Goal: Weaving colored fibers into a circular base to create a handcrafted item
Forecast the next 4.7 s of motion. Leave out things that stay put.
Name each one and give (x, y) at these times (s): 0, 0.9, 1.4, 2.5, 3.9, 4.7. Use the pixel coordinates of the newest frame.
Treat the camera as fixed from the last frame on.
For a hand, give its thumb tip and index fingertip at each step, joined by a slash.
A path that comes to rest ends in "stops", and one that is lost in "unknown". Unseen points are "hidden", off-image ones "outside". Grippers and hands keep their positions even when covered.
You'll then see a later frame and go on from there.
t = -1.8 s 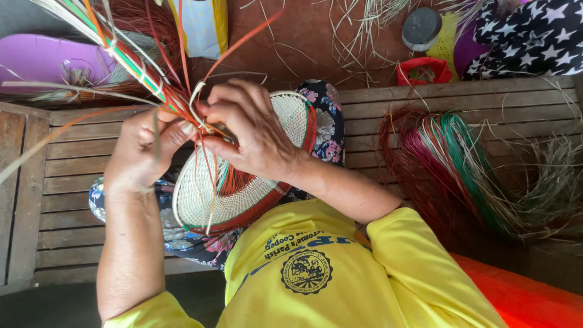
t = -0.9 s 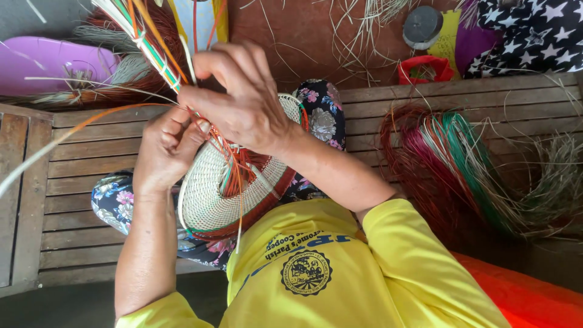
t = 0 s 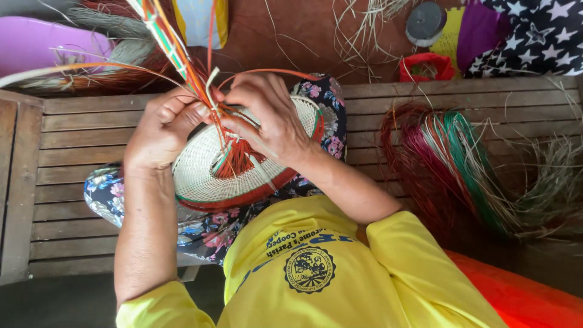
round woven fan with colored fiber handle: (237, 153) (237, 153) (234, 154) (230, 160) (236, 163) (253, 147)
left hand: (209, 107)/(218, 95) (211, 103)/(214, 108) (204, 108)/(214, 103) (215, 105)/(222, 115) (204, 109)/(216, 106) (199, 103)/(198, 74)
right hand: (222, 121)/(225, 97) (211, 101)/(212, 89) (212, 103)/(213, 96) (222, 124)/(208, 126) (222, 133)/(210, 133) (229, 112)/(224, 80)

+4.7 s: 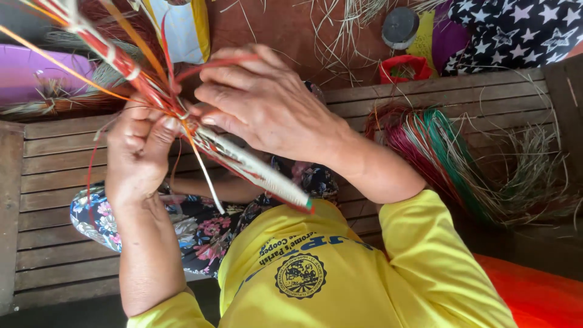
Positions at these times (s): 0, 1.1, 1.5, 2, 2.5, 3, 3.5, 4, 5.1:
round woven fan with colored fiber handle: (232, 155) (237, 155) (246, 159) (247, 161) (229, 155) (227, 169) (231, 171) (221, 162) (225, 162)
left hand: (177, 116)/(175, 88) (201, 117)/(203, 109) (199, 117)/(197, 131) (200, 112)/(204, 117) (177, 106)/(186, 100) (197, 123)/(199, 101) (213, 128)/(221, 118) (208, 112)/(214, 110) (219, 110)/(224, 108)
right hand: (205, 122)/(198, 92) (221, 132)/(210, 105) (197, 122)/(188, 104) (214, 128)/(205, 130) (193, 119)/(176, 97) (211, 122)/(212, 114) (213, 94)/(200, 84) (217, 127)/(214, 102) (212, 120)/(203, 103)

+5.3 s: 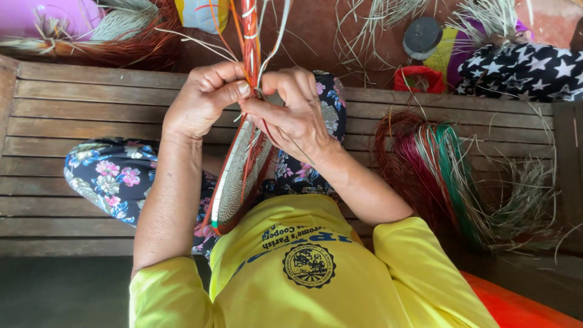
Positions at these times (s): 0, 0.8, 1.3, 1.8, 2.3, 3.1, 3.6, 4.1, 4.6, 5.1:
round woven fan with colored fiber handle: (251, 146) (254, 140) (244, 138) (241, 145) (243, 139) (253, 130) (252, 132) (251, 132) (253, 135) (257, 134)
left hand: (251, 88)/(259, 79) (252, 88)/(258, 85) (241, 88)/(248, 87) (235, 85)/(247, 81) (240, 84)/(241, 80) (238, 84)/(246, 79) (237, 87)/(250, 80) (246, 79)/(252, 82) (243, 83)/(245, 93) (237, 87)/(234, 98)
right hand: (246, 103)/(240, 101) (246, 71)/(240, 63) (256, 71)/(248, 65) (226, 103)/(226, 99) (249, 84)/(232, 72) (265, 82)/(253, 78) (243, 41)/(248, 37) (229, 81)/(240, 61) (258, 95)/(247, 88) (241, 67)/(236, 72)

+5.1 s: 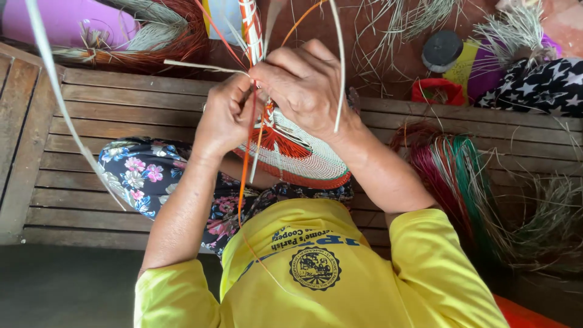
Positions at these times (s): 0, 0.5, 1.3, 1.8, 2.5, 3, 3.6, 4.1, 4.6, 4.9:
round woven fan with colored fiber handle: (273, 135) (269, 138) (264, 140) (264, 139) (271, 135) (257, 129) (260, 142) (257, 145) stops
left hand: (257, 91)/(254, 101) (253, 92)/(263, 88) (256, 86)/(260, 96) (253, 85)/(255, 103) (247, 89)/(252, 82) (231, 61)/(238, 51) (258, 99)/(267, 83) (263, 94)/(263, 96) (264, 96)/(265, 97) (261, 94)/(265, 84)
right hand: (261, 71)/(256, 76) (255, 98)/(257, 88) (283, 121)/(265, 123) (258, 107)/(254, 97) (265, 96)/(256, 100) (265, 77)/(260, 66) (269, 66)/(265, 67) (255, 85)/(254, 81) (269, 128)/(264, 124) (266, 103)/(255, 101)

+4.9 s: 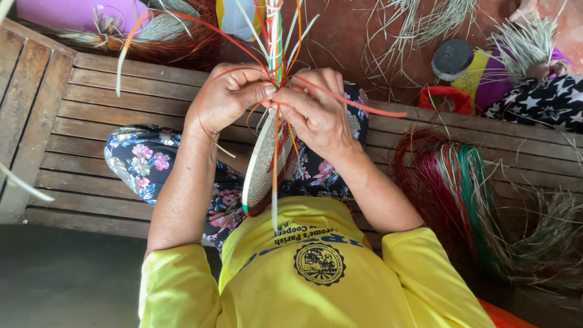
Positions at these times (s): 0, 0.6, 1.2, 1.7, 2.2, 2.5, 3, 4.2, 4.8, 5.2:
round woven fan with colored fiber handle: (270, 144) (273, 134) (268, 143) (269, 139) (269, 129) (276, 135) (273, 131) (280, 126) stops
left hand: (275, 90)/(280, 81) (264, 80)/(277, 74) (251, 91)/(260, 92) (256, 87)/(265, 80) (255, 79)/(269, 67) (269, 94)/(266, 102) (260, 85)/(262, 91) (269, 78)/(276, 78) (276, 79)/(273, 92) (270, 84)/(278, 80)
right hand: (282, 99)/(272, 96) (280, 88)/(282, 85) (258, 99)/(245, 81) (258, 94)/(250, 91) (269, 100)/(278, 73) (264, 101)/(265, 70) (379, 41)/(366, 29) (276, 84)/(277, 47) (276, 64)/(274, 59) (287, 97)/(283, 88)

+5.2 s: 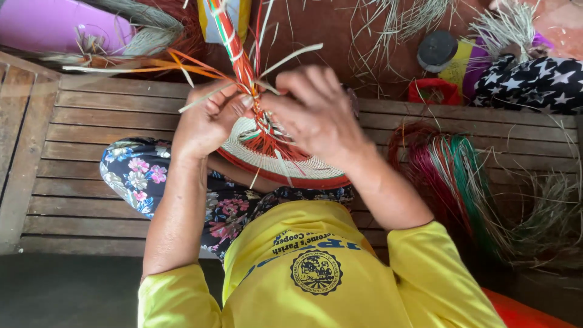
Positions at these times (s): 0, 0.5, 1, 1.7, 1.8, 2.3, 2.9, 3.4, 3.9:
round woven fan with colored fiber handle: (267, 138) (265, 142) (264, 143) (271, 138) (270, 137) (263, 142) (262, 141) (255, 140) (264, 139)
left hand: (252, 98)/(259, 93) (250, 98)/(254, 100) (251, 98)/(260, 96) (251, 94)/(264, 84) (252, 90)/(266, 80) (253, 86)/(257, 102) (248, 97)/(256, 94) (227, 93)/(236, 85) (241, 92)/(252, 92)
right hand: (269, 111)/(263, 102) (248, 107)/(245, 96) (266, 95)/(255, 79) (381, 36)/(384, 40) (302, 109)/(300, 76) (258, 126)/(251, 122) (248, 96)/(248, 93) (250, 102)/(243, 70) (254, 62)/(254, 64)

